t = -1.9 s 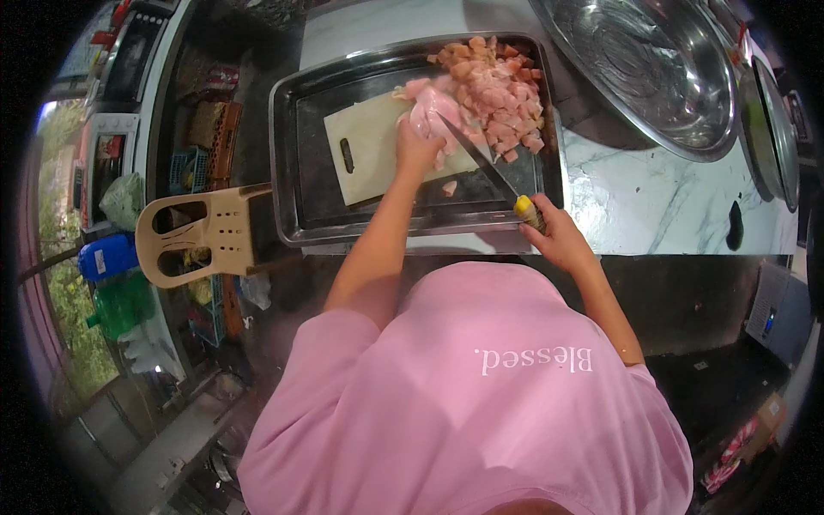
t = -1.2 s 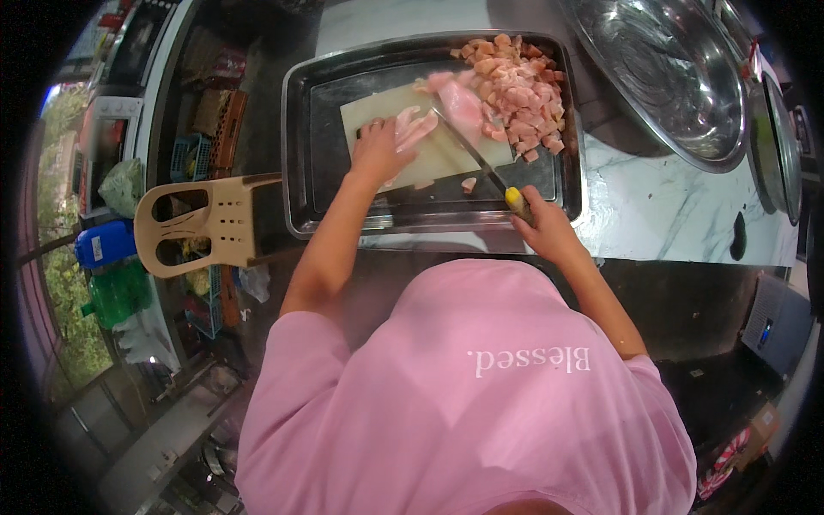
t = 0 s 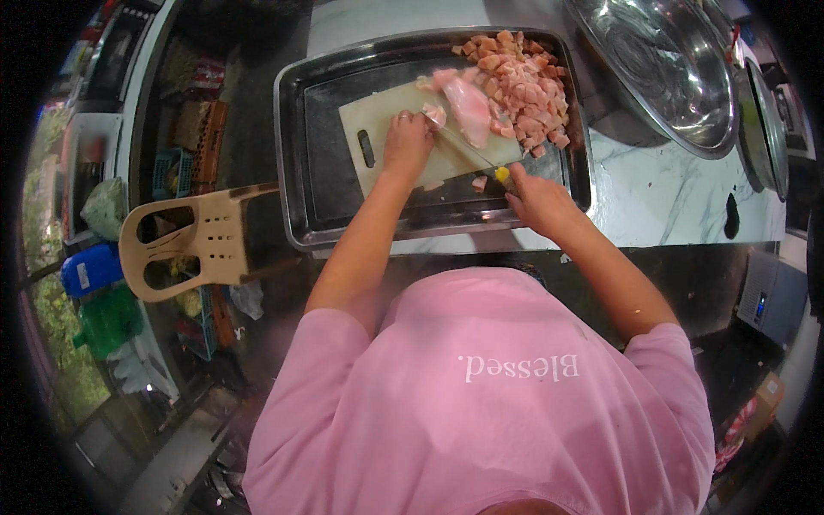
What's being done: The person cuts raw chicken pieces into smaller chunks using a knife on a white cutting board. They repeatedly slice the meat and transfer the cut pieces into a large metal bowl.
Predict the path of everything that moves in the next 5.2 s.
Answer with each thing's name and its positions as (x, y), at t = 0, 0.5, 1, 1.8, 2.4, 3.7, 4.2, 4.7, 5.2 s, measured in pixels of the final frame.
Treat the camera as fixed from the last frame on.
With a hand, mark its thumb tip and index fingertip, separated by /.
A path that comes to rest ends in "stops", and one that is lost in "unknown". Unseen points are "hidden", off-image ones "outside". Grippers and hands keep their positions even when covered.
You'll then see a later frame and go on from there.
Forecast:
yellow-handled kitchen knife: (478, 156) (462, 154) (459, 170) (473, 163) (423, 143) (419, 144) (458, 169) (422, 144) (459, 179)
narrow slice of raw chicken: (422, 121) (405, 128) (404, 133) (410, 133) (403, 126) (399, 137) (401, 138) (402, 145) (403, 146)
left hand: (428, 135)/(425, 123) (412, 136)/(403, 117) (413, 144)/(403, 133) (416, 141)/(402, 129) (413, 149)/(404, 137) (409, 152)/(400, 140) (412, 151)/(396, 142) (408, 156)/(396, 140) (407, 154)/(403, 149)
right hand: (510, 197)/(518, 178) (485, 192)/(494, 175) (493, 210)/(499, 192) (504, 207)/(512, 188) (457, 179)/(460, 163) (453, 181)/(457, 164) (496, 207)/(501, 187) (455, 177)/(460, 158) (494, 215)/(498, 195)

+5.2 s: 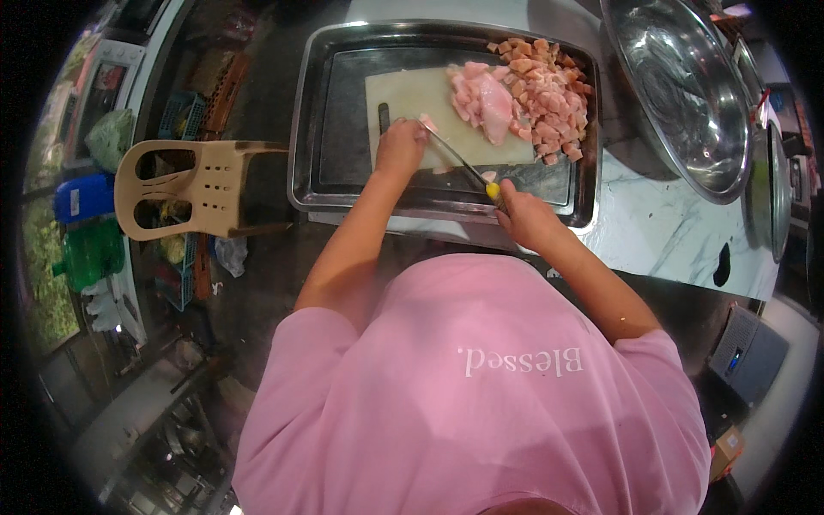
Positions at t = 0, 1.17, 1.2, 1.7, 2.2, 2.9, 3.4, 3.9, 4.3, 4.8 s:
yellow-handled kitchen knife: (470, 169) (437, 141) (441, 138) (535, 117) (546, 191) (478, 139) (471, 158) (477, 134) (460, 161) (513, 137)
left hand: (424, 135)/(421, 130) (417, 131)/(412, 128) (416, 131)/(410, 129) (464, 103)/(454, 86) (471, 67)/(469, 66) (424, 123)/(412, 108) (427, 132)/(427, 125) (424, 127)/(419, 119) (420, 129)/(417, 127) (421, 126)/(412, 112)
right hand: (497, 211)/(504, 192) (468, 176)/(470, 158) (471, 176)/(474, 158) (544, 178)/(556, 156) (564, 236)/(572, 219) (503, 182)/(514, 167) (496, 195)/(504, 180) (497, 181)/(508, 164) (483, 199)/(492, 183) (526, 188)/(536, 176)

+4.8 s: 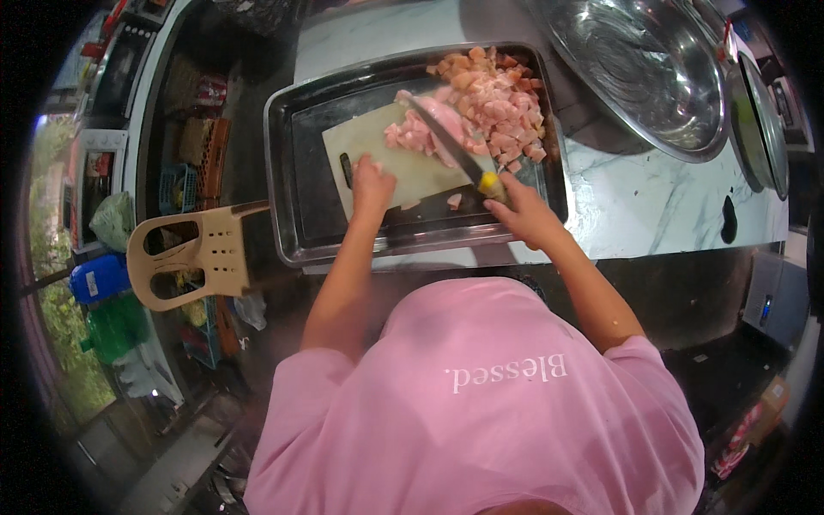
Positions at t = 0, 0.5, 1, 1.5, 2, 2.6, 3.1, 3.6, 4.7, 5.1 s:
yellow-handled kitchen knife: (465, 157) (568, 182) (551, 169) (496, 174) (480, 163) (446, 168) (426, 167) (430, 173) (426, 166) (482, 114)
large raw chicken fillet: (445, 130) (445, 130) (422, 116) (386, 167) (406, 141) (401, 156) (402, 159) (403, 160) (401, 150) (355, 129)
thick raw chicken strip: hidden hidden hidden hidden hidden hidden hidden hidden (429, 161) (446, 131)
left hand: (384, 166)/(373, 154) (407, 95)/(378, 77) (435, 131)/(409, 113) (370, 169)/(341, 155) (413, 138)/(391, 111) (381, 130)/(372, 131) (384, 142)/(372, 134) (389, 145)/(374, 136) (408, 150)/(375, 133) (364, 121)/(332, 103)
right hand: (489, 204)/(498, 189) (578, 232)/(583, 219) (573, 225)/(578, 209) (529, 218)/(533, 198) (511, 213)/(518, 193) (468, 208)/(480, 191) (452, 206)/(468, 193) (455, 205)/(468, 192) (458, 202)/(467, 186) (504, 155)/(497, 141)

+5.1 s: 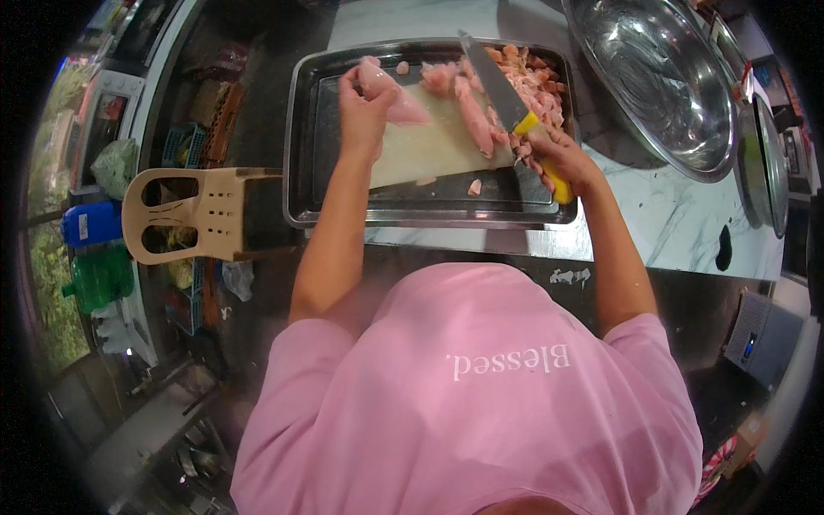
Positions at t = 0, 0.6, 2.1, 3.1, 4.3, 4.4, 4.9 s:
yellow-handled kitchen knife: (510, 104) (444, 145) (415, 124) (438, 153) (459, 150) (456, 153) (442, 159)
large raw chicken fillet: (390, 95) (412, 130) (421, 146) (402, 137) (416, 135) stops
curved raw chicken strip: hidden hidden (398, 103) (432, 110) stops
left hand: (398, 90)/(369, 69) (405, 128)/(391, 115) (417, 133)/(402, 123) (399, 138)/(389, 129) (358, 117)/(348, 106) (384, 122)/(375, 111) (404, 126)/(397, 120)
right hand: (526, 145)/(520, 133) (474, 187)/(484, 169) (437, 160)/(448, 146) (470, 193)/(481, 177) (477, 193)/(489, 176) (477, 197)/(489, 179) (469, 201)/(480, 186)

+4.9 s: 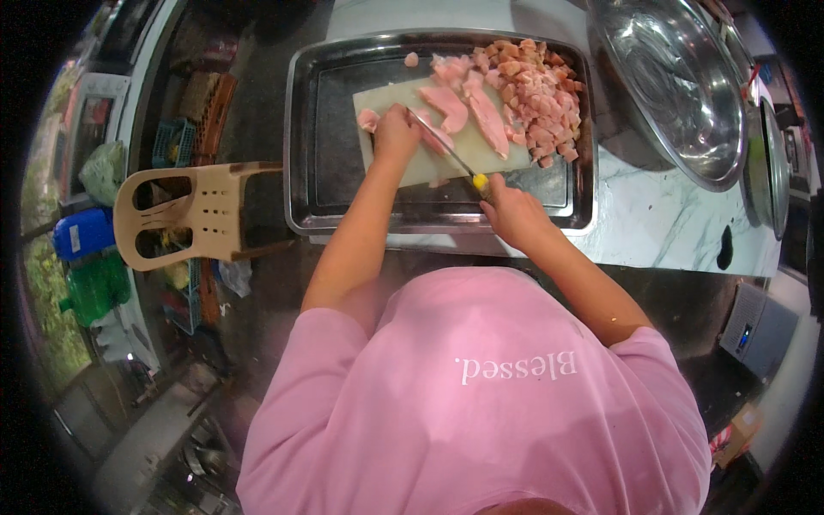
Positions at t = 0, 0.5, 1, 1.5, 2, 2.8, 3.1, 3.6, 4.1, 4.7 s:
yellow-handled kitchen knife: (458, 160) (423, 121) (443, 128) (541, 158) (537, 153) (518, 159) (530, 159) (491, 149) (500, 140) (470, 147)
large raw chicken fillet: (431, 134) (424, 122) (423, 135) (399, 110) (384, 114) (377, 124) stops
curved raw chicken strip: (447, 106) (447, 106) (447, 106) (447, 106) (447, 106) (454, 110) (462, 110) (429, 121) (425, 116) (445, 137)
left hand: (415, 121)/(407, 114) (423, 122)/(411, 117) (422, 124)/(403, 109) (438, 117)/(410, 84) (411, 112)/(399, 89) (452, 93)/(436, 87) (457, 95)/(440, 88) (407, 111)/(392, 99) (463, 144)/(465, 135) (413, 110)/(406, 105)
right hand: (486, 205)/(497, 189) (452, 165)/(461, 149) (463, 174)/(475, 161) (556, 211)/(564, 203) (552, 209)/(560, 201) (537, 212)/(547, 199) (547, 212)/(557, 200) (516, 199)/(526, 181) (523, 192)/(532, 172) (497, 189)/(510, 173)

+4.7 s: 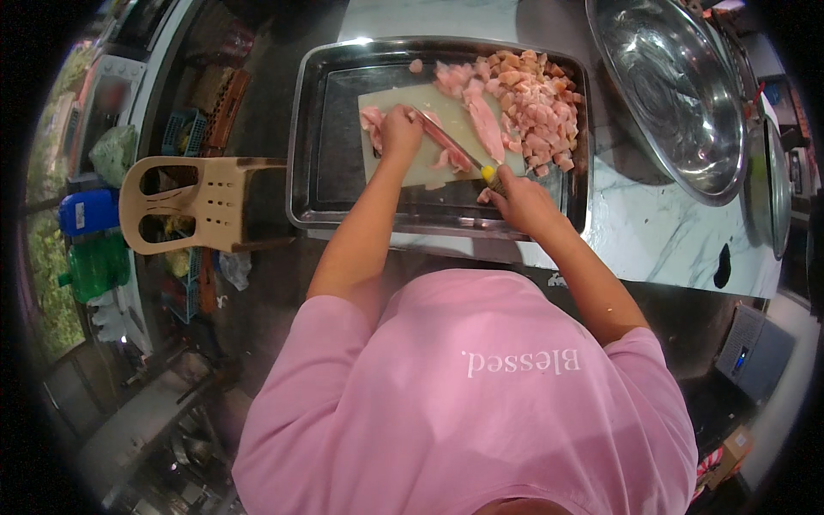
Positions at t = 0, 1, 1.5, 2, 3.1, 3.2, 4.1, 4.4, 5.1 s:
yellow-handled kitchen knife: (466, 153) (485, 173) (459, 142) (495, 172) (552, 172) (552, 172) (556, 175) (560, 180) (552, 185)
curved raw chicken strip: (444, 143) (466, 164) (464, 160) (415, 135) (415, 116) (413, 116) (424, 129) (424, 129) (421, 117)
left hand: (415, 116)/(408, 111) (429, 132)/(420, 130) (454, 145)/(440, 136) (375, 106)/(366, 97) (421, 146)/(403, 126) (422, 154)/(403, 133) (405, 111)/(396, 98) (394, 112)/(379, 111) (415, 134)/(416, 96)
right hand: (491, 195)/(505, 180) (512, 212)/(522, 198) (482, 181)/(494, 167) (523, 212)/(532, 196) (564, 227)/(573, 212) (564, 227)/(574, 212) (566, 228)/(576, 215) (570, 233)/(580, 221) (564, 236)/(575, 221)

